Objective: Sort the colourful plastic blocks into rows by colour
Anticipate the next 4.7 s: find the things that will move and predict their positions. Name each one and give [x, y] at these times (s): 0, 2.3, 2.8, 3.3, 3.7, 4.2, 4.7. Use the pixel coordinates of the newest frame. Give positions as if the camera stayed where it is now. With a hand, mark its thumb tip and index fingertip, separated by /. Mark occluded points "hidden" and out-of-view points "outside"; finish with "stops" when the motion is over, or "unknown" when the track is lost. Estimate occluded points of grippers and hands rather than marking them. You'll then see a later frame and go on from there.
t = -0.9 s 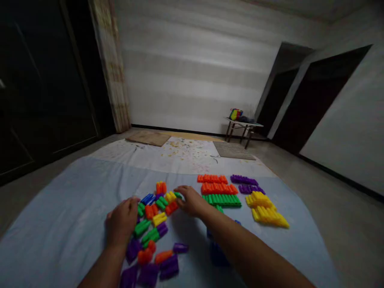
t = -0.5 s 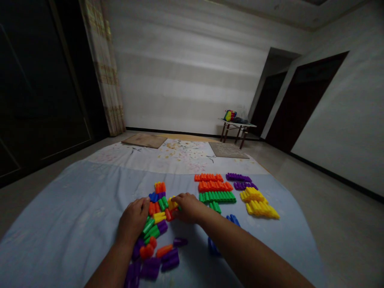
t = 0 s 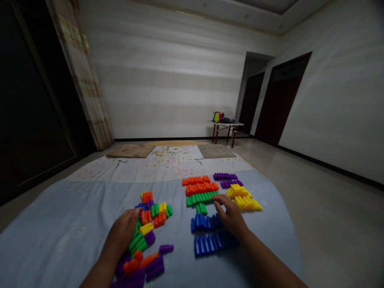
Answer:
small orange block: [148, 197] [176, 185] [194, 182] [194, 182] [193, 181] [190, 188] [190, 188]
left hand: [138, 212]/[143, 213] [177, 189]/[173, 184] [197, 186]/[195, 179] [197, 187]/[196, 181] [196, 187]/[196, 180] [172, 178]/[168, 176] [133, 203]/[129, 205]
right hand: [217, 203]/[212, 201] [228, 199]/[223, 197] stops

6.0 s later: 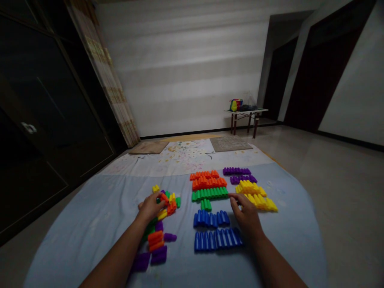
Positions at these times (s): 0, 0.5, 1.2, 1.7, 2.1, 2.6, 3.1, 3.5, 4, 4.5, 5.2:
orange block: [167, 196] [173, 191] [173, 197] [187, 181] [210, 174] [209, 176] [203, 181] stops
orange block: [155, 238] [155, 238] [155, 238] [155, 238] [155, 238] [155, 238] [155, 238] [155, 238] [155, 238] [157, 229] [167, 220]

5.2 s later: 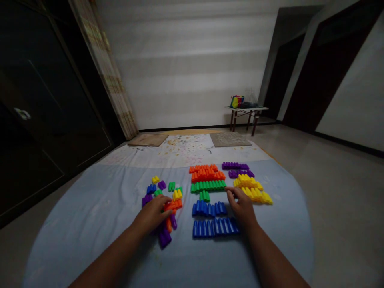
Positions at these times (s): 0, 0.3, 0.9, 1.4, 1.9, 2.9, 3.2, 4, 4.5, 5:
orange block: [167, 206] [171, 202] [174, 201] [175, 195] [217, 168] [220, 170] [219, 169] [218, 171] [217, 170] [212, 168]
left hand: [173, 210]/[173, 203] [176, 202]/[174, 194] [174, 208]/[178, 196] [176, 201]/[178, 191] [221, 172]/[219, 164] [223, 177]/[222, 166] [221, 175]/[221, 167] [223, 176]/[222, 166] [220, 175]/[220, 168] [200, 155]/[197, 153]

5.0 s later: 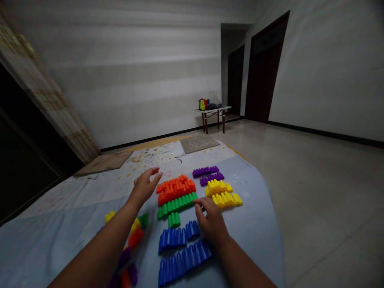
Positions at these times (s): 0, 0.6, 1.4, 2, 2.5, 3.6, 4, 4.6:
yellow block: [136, 225] [136, 225] [136, 225] [136, 225] [138, 224] [162, 211] [208, 214] [209, 225]
orange three-prong block: [136, 238] [136, 238] [136, 238] [136, 238] [136, 238] [125, 227] [122, 224] [119, 224]
left hand: [161, 174]/[160, 171] [98, 237]/[104, 231] [87, 234]/[104, 226] [89, 238]/[110, 233] [96, 237]/[114, 235] [123, 232]/[130, 224] [120, 229]/[124, 223] [115, 228]/[116, 224]
right hand: [198, 206]/[193, 205] [197, 212]/[193, 210] [197, 213]/[193, 211] [171, 228]/[165, 224] [136, 229]/[139, 218] [163, 216]/[171, 202] [212, 217]/[211, 202] [214, 225]/[215, 222]

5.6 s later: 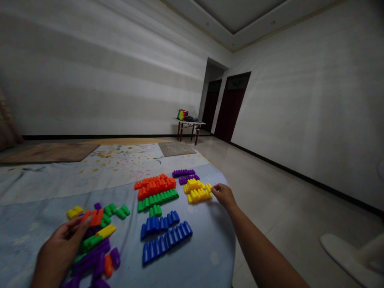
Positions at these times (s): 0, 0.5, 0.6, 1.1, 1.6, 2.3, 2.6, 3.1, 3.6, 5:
orange three-prong block: [93, 218] [93, 217] [93, 217] [94, 218] [91, 220] [92, 214] [114, 208] [128, 205] [155, 173] hidden
left hand: [91, 218]/[86, 221] [92, 217]/[86, 221] [91, 218]/[86, 220] [92, 218]/[85, 221] [93, 219]/[87, 220] [86, 215]/[85, 213] [109, 210]/[108, 208] [105, 211]/[107, 211] [40, 237]/[53, 233] [44, 237]/[59, 233]
right hand: [214, 189]/[213, 191] [212, 190]/[211, 192] [212, 191]/[211, 193] [211, 192]/[211, 193] [212, 191]/[211, 193] [161, 207]/[158, 205] [117, 229]/[119, 202] [128, 214]/[126, 199] [155, 177]/[155, 169] [100, 208]/[97, 200]

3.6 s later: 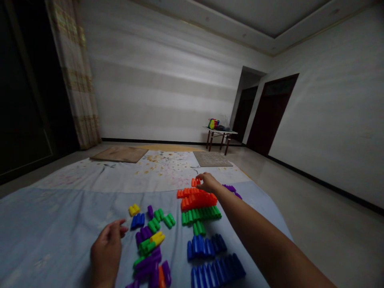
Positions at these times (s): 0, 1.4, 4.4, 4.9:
small purple block: [151, 212] [150, 208] hidden [231, 190]
left hand: [117, 224]/[123, 223] [120, 225]/[127, 224] [126, 221]/[130, 222] [124, 223]/[130, 223]
right hand: [198, 187]/[197, 178] [154, 209]/[152, 200] unknown

